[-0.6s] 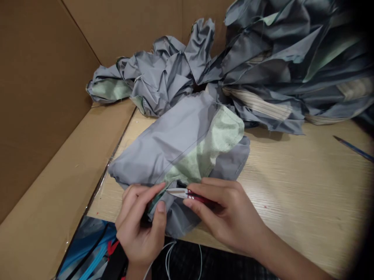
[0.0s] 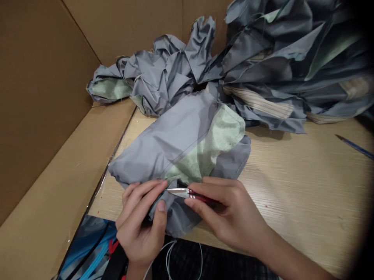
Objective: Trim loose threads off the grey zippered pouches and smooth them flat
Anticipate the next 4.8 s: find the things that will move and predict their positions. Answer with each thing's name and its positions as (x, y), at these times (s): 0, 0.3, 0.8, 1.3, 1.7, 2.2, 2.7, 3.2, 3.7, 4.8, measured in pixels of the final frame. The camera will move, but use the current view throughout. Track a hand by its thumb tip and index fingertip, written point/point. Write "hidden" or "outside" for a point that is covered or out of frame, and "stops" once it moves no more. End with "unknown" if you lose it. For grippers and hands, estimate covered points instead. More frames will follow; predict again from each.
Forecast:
red-handled thread snips: (191, 194) (190, 193) (190, 193) (194, 187) (194, 186) (197, 195) (205, 203) (202, 202) (201, 201) (210, 187)
left hand: (162, 199)/(168, 185) (161, 199)/(167, 184) (160, 199)/(168, 186) (160, 197)/(147, 178) (166, 193)/(167, 188) (166, 197)/(169, 205) (166, 202)/(176, 214) (169, 202)/(175, 217) (168, 202)/(176, 217) (168, 194)/(171, 190)
right hand: (187, 197)/(192, 208) (188, 198)/(188, 204) (187, 195)/(191, 206) (188, 191)/(186, 189) (190, 191)/(190, 194) (193, 199)/(196, 209) (208, 203)/(203, 202) (204, 203)/(197, 198) (203, 203)/(197, 198) (212, 189)/(207, 182)

